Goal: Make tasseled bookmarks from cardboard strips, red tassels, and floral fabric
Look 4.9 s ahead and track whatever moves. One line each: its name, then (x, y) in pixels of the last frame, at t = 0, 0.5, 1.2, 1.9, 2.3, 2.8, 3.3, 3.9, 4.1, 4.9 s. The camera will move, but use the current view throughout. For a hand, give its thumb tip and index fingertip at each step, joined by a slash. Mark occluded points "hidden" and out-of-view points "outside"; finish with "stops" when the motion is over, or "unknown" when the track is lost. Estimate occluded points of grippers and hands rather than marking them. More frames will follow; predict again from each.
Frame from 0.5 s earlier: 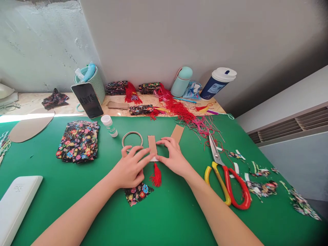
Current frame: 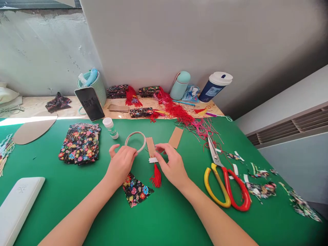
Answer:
thin roll of white tape: (135, 143) (138, 151) (138, 151) (136, 150) (136, 152) (138, 154) (142, 156) (126, 147) stops
short piece of white tape: hidden hidden hidden hidden hidden (145, 165) (145, 169) (151, 141) (150, 140) (154, 147)
left hand: (134, 153)/(137, 155) (142, 165)/(152, 154) (141, 166)/(153, 156) (138, 161)/(149, 155) (140, 163)/(149, 157) (139, 162)/(149, 160) (139, 162)/(150, 161) (131, 156)/(138, 150) (135, 158)/(142, 152) (137, 165)/(151, 158)
right hand: (156, 153)/(153, 148) (153, 160)/(147, 152) (152, 163)/(152, 159) (155, 160)/(152, 157) (155, 162)/(148, 161) (153, 165)/(150, 167) (154, 177)/(147, 177) (159, 155)/(152, 144) (157, 159)/(150, 143) (158, 149)/(157, 150)

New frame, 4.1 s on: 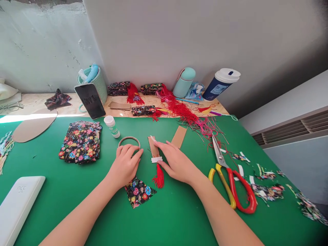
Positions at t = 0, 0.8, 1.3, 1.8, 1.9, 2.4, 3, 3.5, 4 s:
short piece of white tape: (153, 139) (157, 147) (153, 156) (154, 156) (153, 156) (153, 158) stops
left hand: (137, 158)/(144, 152) (139, 165)/(153, 158) (146, 156)/(148, 158) (147, 154)/(149, 157) (147, 154)/(149, 157) stops
right hand: (160, 159)/(153, 143) (161, 149)/(160, 150) (159, 154)/(158, 158) (159, 153)/(158, 156) (158, 153)/(158, 157) (158, 155)/(158, 159) stops

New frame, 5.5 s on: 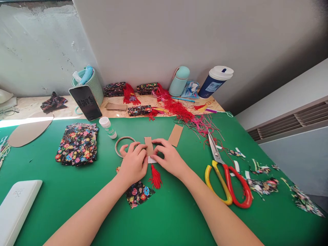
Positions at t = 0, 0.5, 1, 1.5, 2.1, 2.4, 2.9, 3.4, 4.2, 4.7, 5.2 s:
left hand: (146, 156)/(147, 158) (143, 161)/(151, 157) (142, 167)/(152, 160) (141, 167)/(150, 160) (142, 168)/(150, 160) (141, 168)/(150, 159) (141, 169)/(150, 159) (143, 170)/(152, 159) (142, 172)/(154, 159) stops
right hand: (152, 155)/(155, 158) (152, 155)/(155, 157) (152, 154)/(155, 156) (153, 156)/(153, 148) stops

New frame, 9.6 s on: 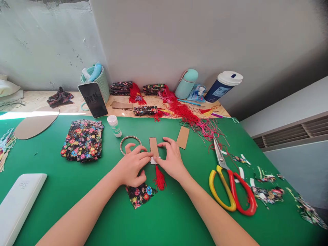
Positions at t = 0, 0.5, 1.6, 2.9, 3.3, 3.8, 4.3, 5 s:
thin roll of white tape: (131, 146) (131, 146) (131, 146) (138, 144) (146, 150) (141, 150) (143, 150) (146, 154)
left hand: (142, 171)/(152, 163) (142, 171)/(152, 163) (142, 171)/(156, 160) (136, 154)/(140, 156) (147, 164)/(153, 164) (144, 161)/(149, 165) (143, 158)/(149, 166) (145, 160)/(150, 166)
right hand: (155, 156)/(158, 147) (154, 156)/(158, 147) (156, 156)/(158, 146) (161, 153)/(159, 147) (158, 157)/(154, 152) (158, 158)/(155, 161) (158, 163)/(156, 166) (155, 171)/(152, 175)

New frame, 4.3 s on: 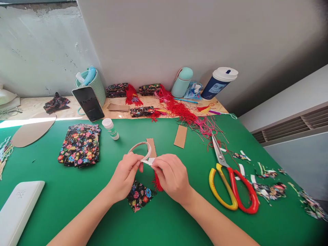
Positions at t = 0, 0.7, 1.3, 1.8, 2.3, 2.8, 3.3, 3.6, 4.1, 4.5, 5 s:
thin roll of white tape: (139, 152) (143, 157) (125, 143) (126, 145) stops
short piece of white tape: (146, 162) (146, 168) (152, 159) (152, 158) (149, 162) (152, 156) stops
left hand: (140, 161)/(146, 169) (142, 163)/(148, 169) (128, 154)/(134, 151) (143, 161)/(144, 158) (141, 161)/(143, 166) (146, 154)/(148, 158) stops
right hand: (155, 165)/(153, 168) (152, 173)/(150, 177) (163, 165)/(159, 168) (158, 156)/(160, 157) (154, 160)/(155, 162) (158, 153)/(158, 156) (158, 154)/(158, 158) stops

